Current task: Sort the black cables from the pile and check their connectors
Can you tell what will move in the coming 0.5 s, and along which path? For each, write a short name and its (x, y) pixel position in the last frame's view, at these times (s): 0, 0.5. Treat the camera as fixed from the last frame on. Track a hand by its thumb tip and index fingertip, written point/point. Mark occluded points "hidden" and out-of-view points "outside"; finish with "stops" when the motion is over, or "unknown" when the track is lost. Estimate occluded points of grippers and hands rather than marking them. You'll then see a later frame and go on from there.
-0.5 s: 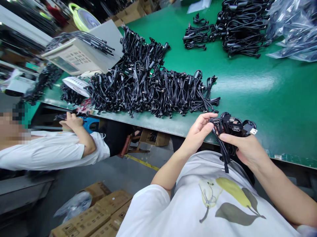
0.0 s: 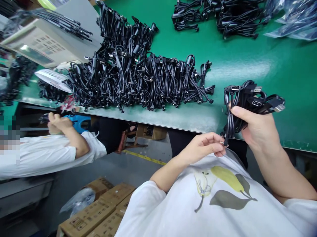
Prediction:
bunch of black USB cables: (247, 105) (258, 104)
right hand: (230, 108)/(241, 98) (240, 109)/(249, 101)

